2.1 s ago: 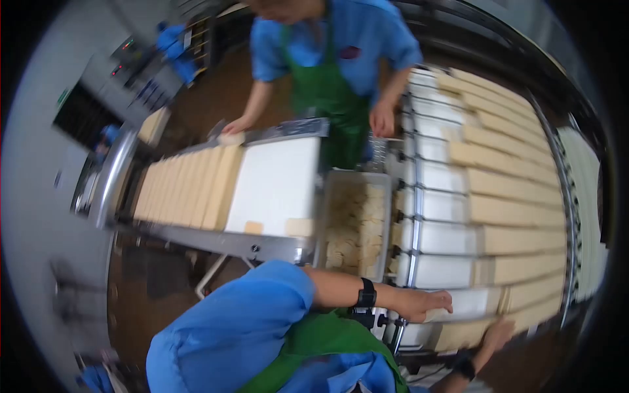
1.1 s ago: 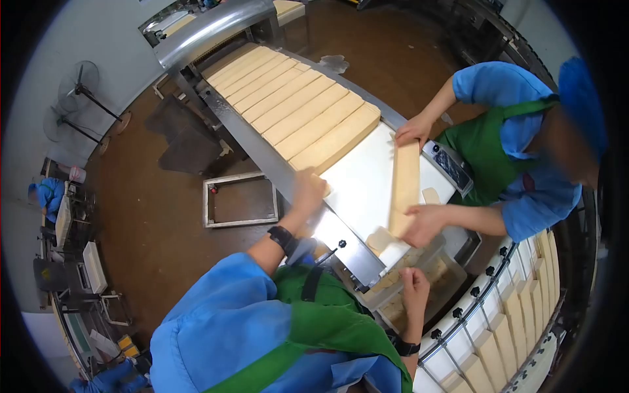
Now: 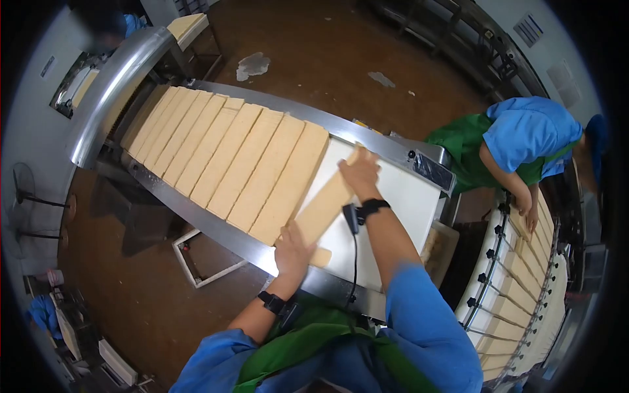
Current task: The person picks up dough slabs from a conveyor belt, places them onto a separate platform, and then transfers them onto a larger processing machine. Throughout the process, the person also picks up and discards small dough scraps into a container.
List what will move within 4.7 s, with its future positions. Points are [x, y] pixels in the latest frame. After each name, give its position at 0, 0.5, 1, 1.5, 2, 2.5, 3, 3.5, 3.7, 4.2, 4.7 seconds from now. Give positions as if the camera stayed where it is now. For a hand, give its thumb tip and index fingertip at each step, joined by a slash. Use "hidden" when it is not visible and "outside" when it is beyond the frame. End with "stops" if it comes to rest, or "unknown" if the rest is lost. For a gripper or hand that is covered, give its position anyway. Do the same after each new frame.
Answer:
long dough slab: [328, 200] [436, 262] [465, 370] [472, 367] [470, 364] [482, 368] stops
left hand: [317, 245]/[294, 221] [387, 273]/[391, 246] [440, 374]/[458, 367] [450, 377]/[464, 368] [461, 349]/[475, 342] [414, 304]/[413, 303] [411, 308]/[410, 304] [410, 307]/[408, 305] [409, 305]/[408, 303] [412, 305]/[411, 303] [326, 261]/[327, 252]
right hand: [342, 163]/[362, 146] [458, 250]/[471, 258] [477, 361]/[471, 364] [481, 359]/[479, 361] [481, 354]/[483, 360] [466, 302]/[476, 294] [461, 297]/[468, 290] [463, 300]/[471, 293] [463, 301]/[471, 293] [463, 299]/[470, 291] [450, 297]/[454, 294]

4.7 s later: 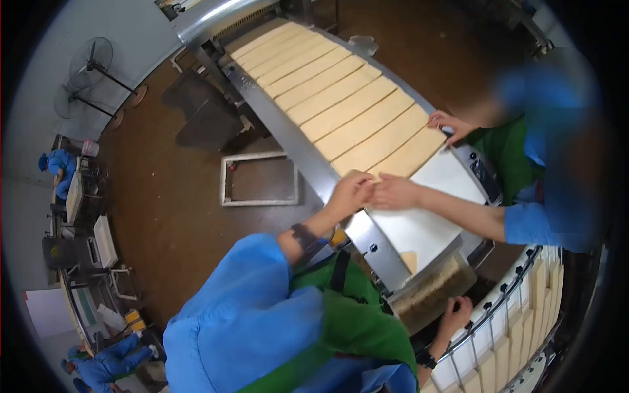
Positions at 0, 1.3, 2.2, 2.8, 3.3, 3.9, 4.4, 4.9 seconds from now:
long dough slab: [374, 136] [436, 192] [452, 385] outside stops
long dough slab: [329, 95] [329, 95] [329, 95] [329, 95] [329, 95] [329, 95] [329, 95] [388, 145]
left hand: [367, 184]/[371, 178] [387, 207]/[385, 179] [438, 374]/[455, 372] [439, 375]/[452, 376] [442, 316]/[460, 310] [410, 295]/[413, 295] [404, 258]/[409, 255] [360, 187]/[343, 158]
right hand: [454, 301]/[459, 299] [458, 177]/[478, 190] [457, 387]/[449, 389] [455, 389]/outside [462, 369]/[465, 376] [450, 323]/[473, 323] [454, 321]/[473, 324] [428, 232]/[434, 229]

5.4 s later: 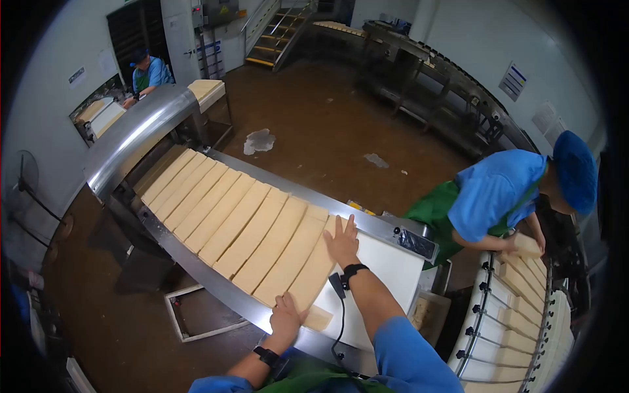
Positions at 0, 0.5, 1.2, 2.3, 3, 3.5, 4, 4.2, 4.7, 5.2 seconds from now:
long dough slab: [316, 267] [338, 281] [466, 348] [486, 371] hidden hidden hidden hidden hidden [491, 371]
long dough slab: [270, 244] [270, 244] [270, 244] [270, 244] [270, 244] [308, 258] [305, 262] [315, 269] [400, 304] [492, 348]
left hand: [308, 313]/[285, 295] [317, 317]/[301, 293] [424, 352]/[443, 329] [442, 354]/[441, 349] [314, 323]/[306, 315] [296, 299]/[276, 286] [298, 302]/[275, 289] [302, 303]/[280, 285] [366, 323]/[362, 298] [468, 350]/[483, 332]
right hand: [324, 233]/[340, 216] [357, 251]/[380, 240] [483, 344]/[491, 350] [482, 365]/[492, 363] [391, 373]/[390, 369] [331, 293]/[334, 279] [310, 228]/[323, 215] [328, 235]/[346, 221] [424, 289]/[444, 290] [500, 343]/[501, 350]

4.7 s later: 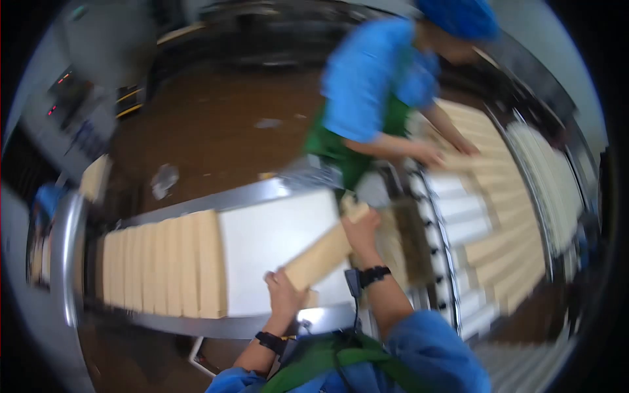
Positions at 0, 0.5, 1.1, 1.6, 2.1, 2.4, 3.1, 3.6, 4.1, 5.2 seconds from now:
long dough slab: [324, 251] [457, 231] [468, 227] [484, 227] stops
long dough slab: [190, 265] [190, 265] [190, 265] [190, 265] [190, 265] [218, 259] [222, 265] [288, 255] [419, 232] [489, 206]
left hand: [305, 285]/[282, 267] [437, 250]/[439, 225] [448, 239]/[448, 223] [374, 296]/[369, 300] [263, 310]/[255, 309] [230, 300]/[207, 304] [237, 301]/[209, 299] [283, 304]/[261, 292] [381, 264]/[376, 236] [430, 226]/[434, 213]
right hand: [347, 219]/[370, 207] [477, 217]/[485, 220] [478, 220]/[489, 220] [447, 260]/[451, 247] [351, 314]/[351, 309] [275, 304]/[271, 296] [203, 234]/[210, 216] [289, 221]/[315, 202] [441, 212]/[459, 212] [458, 237]/[466, 228]

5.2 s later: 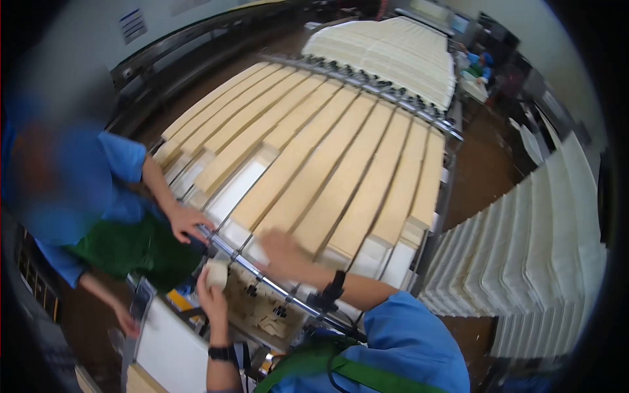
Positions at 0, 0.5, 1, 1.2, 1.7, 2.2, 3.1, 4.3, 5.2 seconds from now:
long dough slab: outside outside outside outside outside [171, 380] [180, 381] [383, 309] [398, 268]
left hand: [213, 286]/[207, 269] [243, 362]/[242, 361] [251, 366]/[247, 365] [252, 369]/[247, 367] outside outside outside [350, 380]/[362, 360] [374, 325]/[391, 305]
right hand: [257, 263]/[262, 240] [249, 307]/[242, 295] [248, 305]/[242, 295] [248, 303]/[243, 296] [246, 300]/[251, 296] [184, 381]/[181, 380] [144, 379]/[132, 364] [400, 259]/[409, 249] [405, 228]/[420, 214]

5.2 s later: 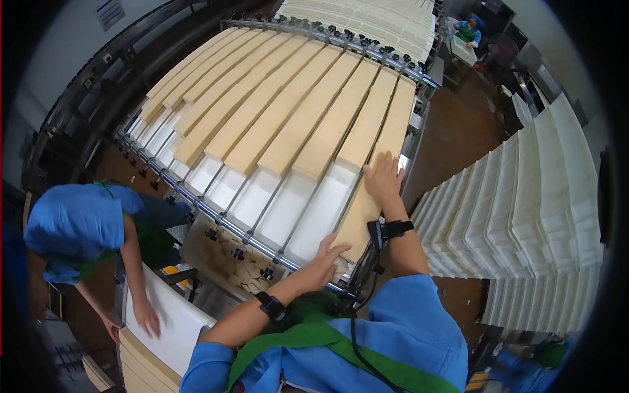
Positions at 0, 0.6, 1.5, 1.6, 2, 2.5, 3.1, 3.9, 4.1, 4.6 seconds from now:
long dough slab: [364, 211] [373, 194] stops
long dough slab: hidden hidden [149, 360] [150, 359] [151, 357] [154, 343] [206, 276] [322, 218] [334, 196] [334, 196]
small dough scrap: [340, 264] [212, 281] hidden hidden hidden hidden hidden hidden hidden hidden
small dough scrap: hidden hidden hidden hidden hidden hidden hidden [298, 264] [276, 269] [199, 282]
left hand: [333, 269]/[349, 246] [218, 295]/[197, 271] [174, 376]/[170, 388] [173, 374]/[168, 385] [174, 372]/[166, 383] [175, 368]/[164, 373] [194, 325]/[167, 309] [289, 267]/[298, 246] [265, 275]/[270, 252] [190, 304]/[175, 293]
right hand: [368, 169]/[384, 154] [282, 218]/[281, 204] [169, 340]/[168, 338] [163, 340]/[160, 337] [134, 347]/[124, 335] [132, 333]/[120, 310] [200, 241]/[226, 219] [308, 201]/[318, 182] [289, 263]/[277, 243] [245, 266]/[234, 243]

